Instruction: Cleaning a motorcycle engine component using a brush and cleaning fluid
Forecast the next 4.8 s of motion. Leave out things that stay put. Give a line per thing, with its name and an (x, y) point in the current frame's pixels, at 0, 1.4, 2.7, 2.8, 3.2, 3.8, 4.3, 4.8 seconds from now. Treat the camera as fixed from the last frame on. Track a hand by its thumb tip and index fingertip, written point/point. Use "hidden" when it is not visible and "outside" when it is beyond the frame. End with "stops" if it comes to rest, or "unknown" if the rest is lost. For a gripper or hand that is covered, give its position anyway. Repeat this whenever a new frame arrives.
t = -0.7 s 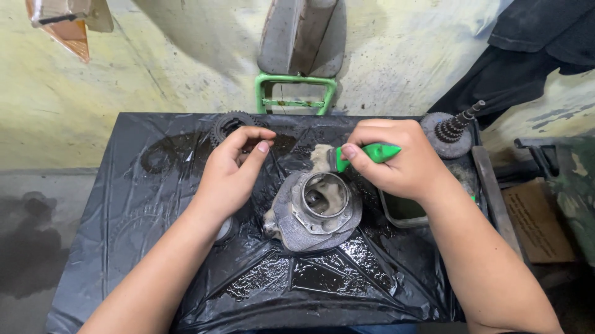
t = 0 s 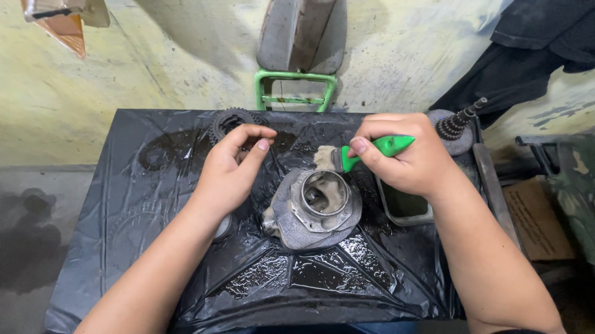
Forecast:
green-handled cleaning brush: (372, 151) (385, 150) (381, 144) (375, 146) (385, 145) (385, 144) (383, 150) (377, 158)
left hand: (264, 144)/(273, 134) (268, 144)/(277, 136) (270, 147)/(280, 143) stops
right hand: (352, 135)/(361, 160) (367, 128)/(370, 158) (365, 122)/(370, 154) (359, 123)/(365, 156) (367, 128)/(370, 161) (367, 124)/(368, 158) (363, 134)/(369, 166) (355, 143)/(366, 169)

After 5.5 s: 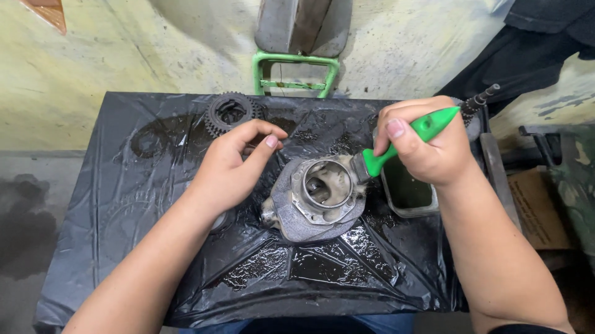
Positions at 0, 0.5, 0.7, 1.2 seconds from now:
green-handled cleaning brush: (403, 140) (398, 138) (393, 135) (384, 131)
left hand: (273, 137)/(283, 134) (274, 137)/(284, 134) (273, 138)/(284, 134) (264, 149)/(287, 139)
right hand: (383, 119)/(378, 158) (377, 119)/(378, 153) (373, 114)/(374, 147) (347, 132)/(356, 145)

